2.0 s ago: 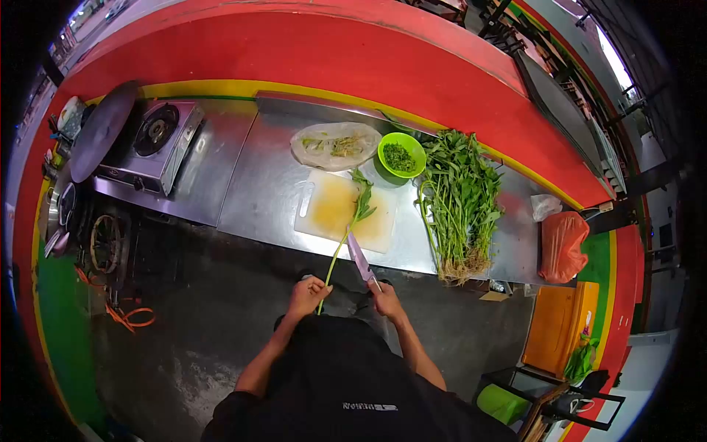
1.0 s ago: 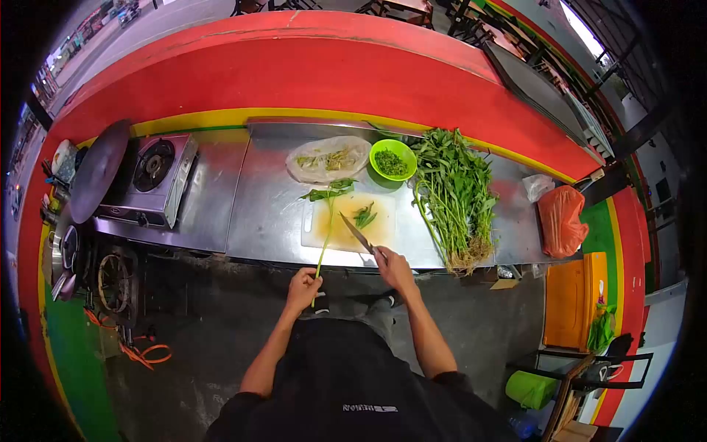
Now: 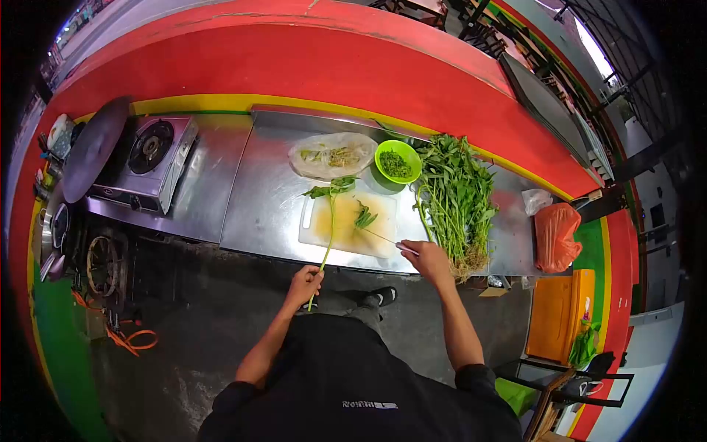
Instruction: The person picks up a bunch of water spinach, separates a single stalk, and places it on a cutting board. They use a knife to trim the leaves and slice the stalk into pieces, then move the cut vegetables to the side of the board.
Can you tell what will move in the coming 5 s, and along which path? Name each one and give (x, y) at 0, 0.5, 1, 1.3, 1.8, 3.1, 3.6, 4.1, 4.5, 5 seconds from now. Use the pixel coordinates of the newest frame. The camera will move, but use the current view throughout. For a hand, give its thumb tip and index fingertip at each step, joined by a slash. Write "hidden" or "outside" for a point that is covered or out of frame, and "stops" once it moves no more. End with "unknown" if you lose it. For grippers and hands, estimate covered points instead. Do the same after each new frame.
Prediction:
kitchen knife: (390, 242) (392, 239) (378, 252) (389, 251) (374, 238) (375, 250) (377, 255) (373, 260) (372, 262) (370, 265)
single water spinach stalk: (331, 235) (333, 237) (334, 238) (336, 238) (334, 235) (349, 241) (356, 240) stops
left hand: (323, 271)/(320, 269) (327, 274)/(325, 270) (329, 264)/(328, 264) (329, 268)/(328, 268) (325, 264)/(324, 265) (340, 274)/(340, 269) (345, 276)/(345, 270) stops
right hand: (402, 249)/(402, 241) (412, 253)/(411, 244) (396, 267)/(396, 257) (408, 267)/(408, 255) (393, 252)/(392, 242) (394, 273)/(390, 269) (398, 276)/(395, 271) (392, 281)/(389, 275) (388, 283)/(386, 277) (384, 286)/(381, 282)

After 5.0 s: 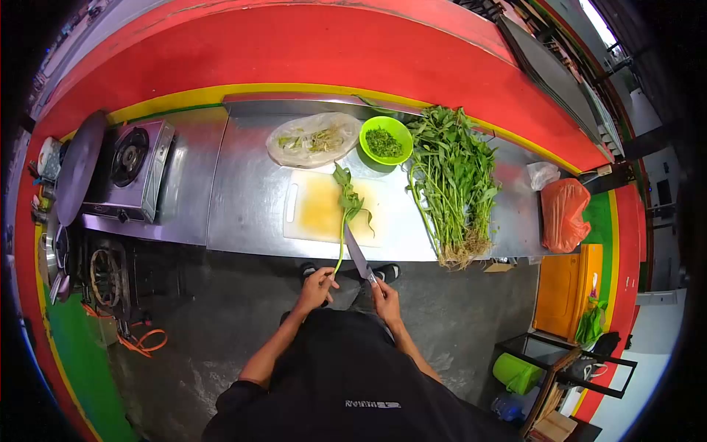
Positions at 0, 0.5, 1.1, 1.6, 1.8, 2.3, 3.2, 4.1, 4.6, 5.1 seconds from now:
single water spinach stalk: (342, 236) (347, 238) (324, 239) (325, 239) (327, 239) (322, 229) (338, 248) (340, 248) (332, 248) (332, 250)
left hand: (333, 274)/(335, 269) (331, 273)/(336, 270) (307, 265)/(311, 261) (310, 266)/(313, 262) (311, 267)/(312, 263) (297, 250)/(301, 248) (312, 278)/(314, 276) (310, 279)/(315, 280) (301, 282)/(304, 280) (300, 288)/(302, 284)
right hand: (374, 281)/(371, 275) (370, 281)/(371, 275) (380, 279)/(380, 273) (388, 286)/(392, 280) (387, 282)/(389, 278) (384, 278)/(378, 286) (382, 277)/(378, 275) (375, 283)/(376, 276) (379, 280)/(379, 277) (370, 277)/(373, 272)

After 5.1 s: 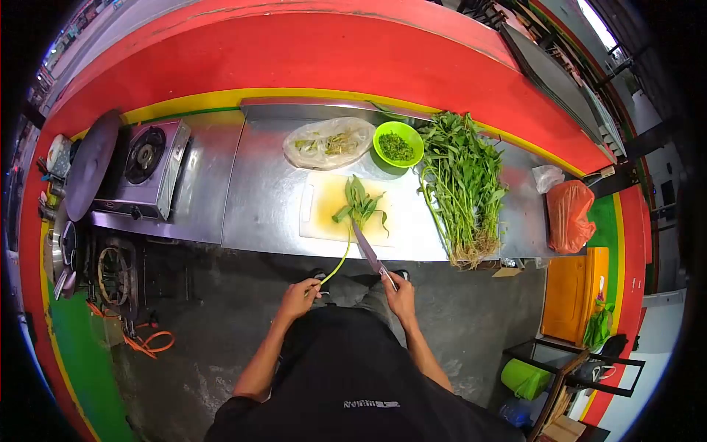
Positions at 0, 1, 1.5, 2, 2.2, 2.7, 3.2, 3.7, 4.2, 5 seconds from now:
single water spinach stalk: (348, 248) (346, 246) (347, 248) (334, 247) (327, 241) (315, 201) (333, 245) (325, 250) (305, 251) (330, 250)
left hand: (317, 284)/(319, 281) (316, 285)/(319, 282) (314, 283)/(317, 280) (303, 271)/(309, 271) (295, 260)/(303, 262) (306, 221)/(315, 219) (323, 266)/(328, 269) (316, 269)/(324, 276) (297, 255)/(306, 261) (317, 277)/(322, 279)

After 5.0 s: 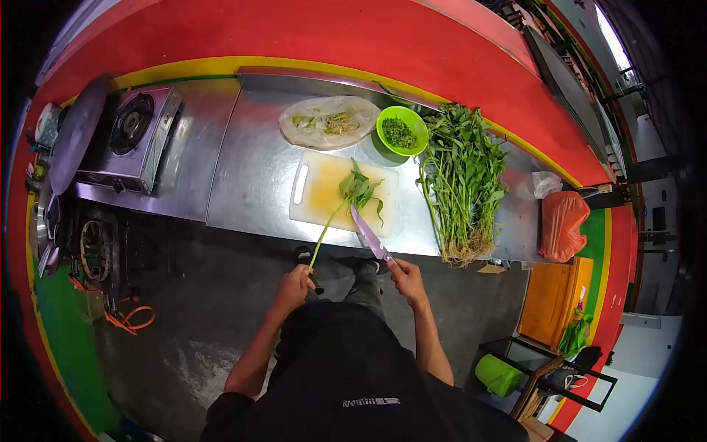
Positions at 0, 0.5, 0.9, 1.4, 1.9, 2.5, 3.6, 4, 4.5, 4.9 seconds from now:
kitchen knife: (370, 236) (374, 240) (368, 245) (363, 247) (365, 253) (387, 238) (370, 186) (366, 184) (364, 187) (358, 181)
single water spinach stalk: (321, 238) (327, 244) (327, 245) (332, 249) (330, 253) (339, 185) (349, 185) (352, 185) (354, 188) (360, 196)
left hand: (306, 266)/(311, 268) (311, 276)/(315, 278) (311, 275)/(314, 279) (314, 278)/(318, 281) (311, 279)/(320, 286) (349, 219)/(336, 210) (356, 205)/(350, 206) (354, 204)/(350, 203) (352, 209)/(347, 207) (351, 209)/(351, 205)
right hand: (389, 260)/(385, 260) (393, 264)/(390, 264) (383, 269)/(383, 267) (376, 274)/(379, 267) (373, 277)/(378, 267) (392, 266)/(388, 265) (364, 214)/(370, 215) (362, 209)/(367, 214) (362, 208)/(365, 211) (359, 208)/(356, 210)

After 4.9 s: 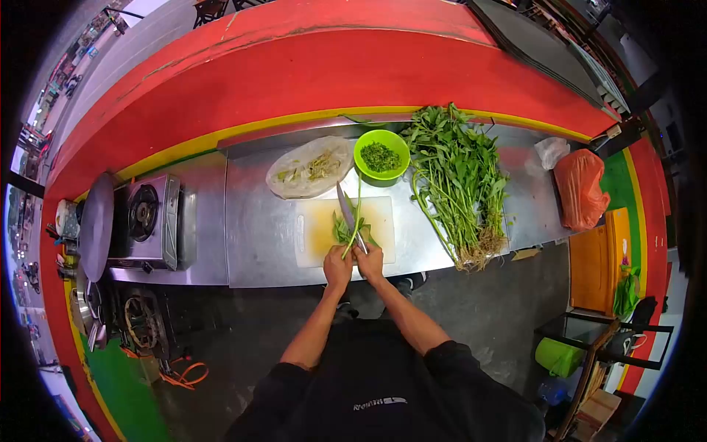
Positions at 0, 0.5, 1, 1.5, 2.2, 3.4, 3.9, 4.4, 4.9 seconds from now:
kitchen knife: (349, 218) (350, 219) (370, 217) (363, 225) (338, 226) (354, 222) (382, 222) (391, 269) (365, 218)
single water spinach stalk: (355, 232) (357, 240) (362, 242) (346, 242) (323, 242) (317, 241) (319, 244) (319, 246) (308, 254)
small pile of water spinach leaves: (349, 229) (349, 229) (350, 227) (337, 225) (320, 230) (311, 231) (311, 238) stops
left hand: (349, 247)/(348, 243) (353, 246)/(351, 242) (355, 249)/(352, 242) (327, 246)/(326, 243) (318, 251)/(313, 246) (314, 250)/(311, 249) (319, 255)/(310, 245) (313, 263)/(310, 259) (299, 270)/(300, 266)
right hand: (356, 244)/(355, 245) (359, 247)/(356, 246) (371, 242)/(370, 249) (369, 252)/(366, 251) (363, 251)/(356, 233) (373, 234)/(376, 227) (397, 235)/(403, 231) (407, 282)/(411, 275) (375, 224)/(386, 220)

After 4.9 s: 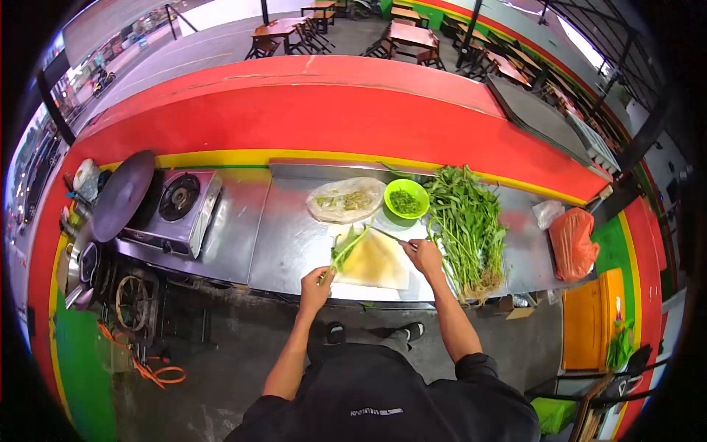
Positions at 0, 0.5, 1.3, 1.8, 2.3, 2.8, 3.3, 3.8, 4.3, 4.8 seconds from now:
kitchen knife: (393, 238) (408, 252) (422, 251) (439, 233) (456, 226) (486, 220) (402, 233) (396, 225) (398, 224) (391, 223)
single water spinach stalk: (342, 256) (334, 262) (385, 223) (394, 216) (393, 220) (394, 239) (365, 211) (369, 209) (376, 214) (374, 215)
left hand: (333, 269)/(332, 267) (327, 280)/(331, 280) (390, 246)/(400, 249) (402, 267)/(403, 269) (397, 258)/(396, 241) (397, 244)/(405, 235) (367, 217)/(374, 203) (371, 212)/(379, 200) (378, 214)/(384, 206) (379, 216)/(383, 207)
right hand: (401, 241)/(409, 243) (418, 269)/(413, 276) (391, 290)/(395, 290) (402, 271)/(411, 278) (410, 268)/(422, 276) (454, 269)/(445, 264) (408, 287)/(409, 270) (407, 277)/(405, 260) (410, 277)/(407, 261) (403, 274)/(405, 259)

